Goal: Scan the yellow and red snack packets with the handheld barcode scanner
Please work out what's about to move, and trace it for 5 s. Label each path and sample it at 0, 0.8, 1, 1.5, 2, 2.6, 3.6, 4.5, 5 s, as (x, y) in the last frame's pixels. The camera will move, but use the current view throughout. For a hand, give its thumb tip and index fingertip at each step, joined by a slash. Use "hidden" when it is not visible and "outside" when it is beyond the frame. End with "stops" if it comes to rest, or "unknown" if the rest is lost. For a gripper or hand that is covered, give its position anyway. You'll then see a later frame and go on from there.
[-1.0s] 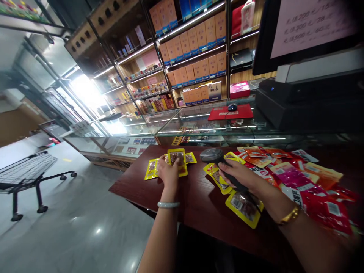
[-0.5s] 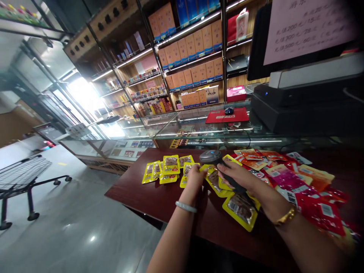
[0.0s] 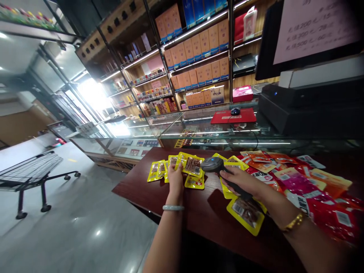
handheld barcode scanner: (224, 174) (235, 165) (234, 165) (228, 169) (229, 168) (237, 159) (229, 167) (237, 161) (240, 158)
yellow snack packet: (228, 187) (224, 173) (223, 172) (198, 162) (201, 169) (173, 185) stops
yellow snack packet: hidden hidden hidden hidden (220, 170) (217, 160) hidden (170, 158) (170, 158)
yellow snack packet: (237, 163) (237, 163) (237, 163) (237, 163) (237, 163) (237, 163) (237, 163) (225, 168) (207, 158)
left hand: (182, 162)/(178, 166) (224, 175)/(216, 179) (231, 180)/(223, 182) (195, 164)/(192, 170) (195, 169)/(192, 174) (216, 161)/(209, 158) unknown
right hand: (218, 171)/(223, 178) (230, 161)/(233, 169) (229, 163)/(231, 170) (224, 167)/(227, 174) (223, 165)/(226, 172) (232, 156)/(234, 165) (224, 164)/(228, 172) (234, 157)/(237, 166) (238, 156)/(239, 163)

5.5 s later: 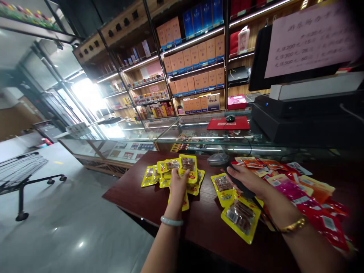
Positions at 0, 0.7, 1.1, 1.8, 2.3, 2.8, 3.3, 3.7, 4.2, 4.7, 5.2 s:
handheld barcode scanner: (229, 169) (226, 174) (248, 181) (260, 191) (262, 193) (260, 193) (240, 192) (246, 196) (251, 219) (241, 217) (257, 206)
yellow snack packet: (188, 168) (186, 160) stops
yellow snack packet: (223, 187) (223, 187) (223, 187) (230, 185) (235, 182) (221, 177) (198, 177) (185, 193) stops
yellow snack packet: (242, 216) (242, 216) (242, 216) (242, 216) (242, 216) (242, 216) (242, 216) (232, 220) (208, 185) (189, 176) (181, 176)
left hand: (187, 170)/(181, 170) (194, 183)/(191, 172) (212, 184)/(200, 181) (231, 186)/(216, 178) (232, 189)/(224, 180) (216, 176)/(209, 174) (191, 173)/(186, 172) (225, 210)/(212, 196) (201, 181)/(194, 180) (185, 175)/(178, 176) (206, 189)/(199, 175)
right hand: (226, 167)/(226, 173) (222, 173)/(225, 180) (244, 178)/(247, 187) (255, 186)/(256, 197) (256, 187)/(258, 198) (256, 189)/(256, 199) (238, 190)/(240, 199) (245, 195)/(245, 203) (250, 219)/(251, 229) (241, 217)/(240, 222) (256, 204)/(255, 214)

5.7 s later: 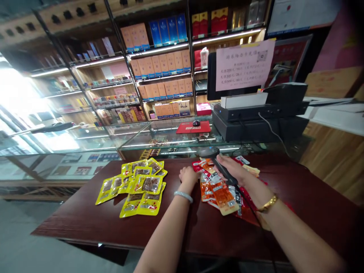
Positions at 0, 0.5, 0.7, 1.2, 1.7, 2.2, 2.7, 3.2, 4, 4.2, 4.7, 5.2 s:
handheld barcode scanner: (217, 162) (219, 165) (218, 166) (209, 174) (210, 174) (214, 169) (217, 167) (216, 166) (214, 171) (213, 173) (213, 172) (217, 168)
red snack packet: (198, 166) (200, 164) (198, 164) (185, 169) (180, 169) (175, 169) (171, 170) stops
orange snack packet: hidden hidden hidden hidden hidden (201, 166) (201, 166) (203, 169) (180, 170) (186, 170) (187, 169) (173, 179)
left hand: (200, 170)/(192, 171) (199, 164)/(193, 165) (195, 163)/(192, 164) (187, 171)/(182, 166) unknown
right hand: (217, 154)/(218, 165) (218, 159)/(217, 167) (218, 160)/(217, 169) (209, 171)/(211, 180) (209, 171)/(211, 181) (214, 165)/(214, 173) (217, 162)/(219, 171) (216, 162)/(218, 172) (215, 166)/(216, 177) (213, 167)/(215, 177) (213, 167)/(214, 177) (218, 163)/(218, 172)

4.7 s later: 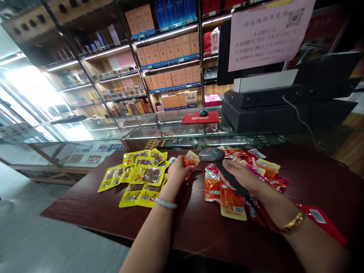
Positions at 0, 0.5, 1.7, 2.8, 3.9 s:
handheld barcode scanner: (221, 165) (227, 161) (218, 167) (220, 165) (222, 165)
orange snack packet: (190, 161) (173, 171) stops
red snack packet: (212, 170) (214, 168) (195, 166) (165, 163) (165, 163)
red snack packet: hidden hidden hidden (194, 158) (170, 158)
left hand: (193, 167)/(186, 160) (210, 165)/(205, 161) (196, 163)/(191, 160) (196, 166)/(188, 161) (206, 176)/(203, 172)
right hand: (222, 160)/(223, 172) (228, 155)/(227, 166) (220, 163)/(221, 176) (221, 160)/(223, 174) (222, 160)/(222, 170)

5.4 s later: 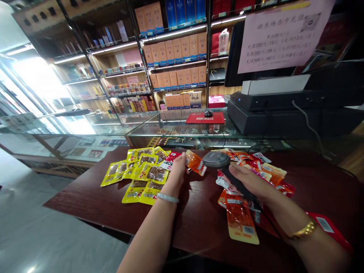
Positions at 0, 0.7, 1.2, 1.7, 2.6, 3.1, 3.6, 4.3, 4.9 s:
handheld barcode scanner: (226, 170) (248, 154) (248, 156) (231, 166) (241, 157) (242, 156) (239, 158) (232, 167) (270, 202)
orange snack packet: hidden (228, 155) (219, 155) (205, 163) (176, 179) stops
orange snack packet: hidden hidden hidden hidden (224, 158) (224, 158) (207, 157) (183, 164) (179, 170)
large orange snack packet: (241, 220) (241, 220) (241, 220) (241, 220) (241, 220) (241, 220) (241, 220) (241, 220) (243, 212)
left hand: (184, 152)/(190, 156) (225, 152)/(217, 156) (223, 159)/(218, 158) unknown
right hand: (227, 165)/(228, 177) (251, 147)/(248, 161) (250, 147)/(246, 161) (231, 159)/(229, 171) (243, 150)/(237, 159) (245, 148)/(238, 158) (242, 151)/(238, 165) (234, 160)/(233, 173) (271, 202)/(267, 213)

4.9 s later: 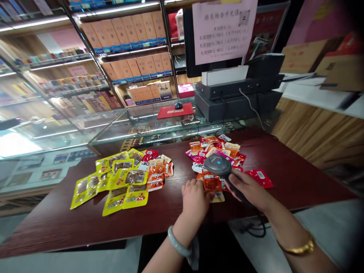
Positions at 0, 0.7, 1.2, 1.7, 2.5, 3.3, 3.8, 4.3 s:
handheld barcode scanner: (226, 174) (219, 205) (231, 199) (239, 197) (206, 189) (203, 187) (218, 185) (222, 183)
large orange snack packet: (213, 187) (183, 174) (162, 166) stops
orange snack packet: hidden (205, 176) (204, 177) (200, 185) (174, 184) (173, 182) (160, 182) (159, 194)
left hand: (210, 193)/(203, 190) (176, 177)/(174, 182) (200, 180)/(192, 177) (195, 184)/(190, 184) (168, 184)/(161, 188) (168, 184)/(162, 187) (172, 168)/(166, 164) (188, 170)/(184, 167)
right hand: (226, 174)/(226, 182) (220, 204)/(212, 209) (233, 199)/(222, 196) (243, 196)/(232, 194) (210, 187)/(209, 199) (202, 188)/(199, 194) (220, 185)/(215, 185) (224, 183)/(219, 185)

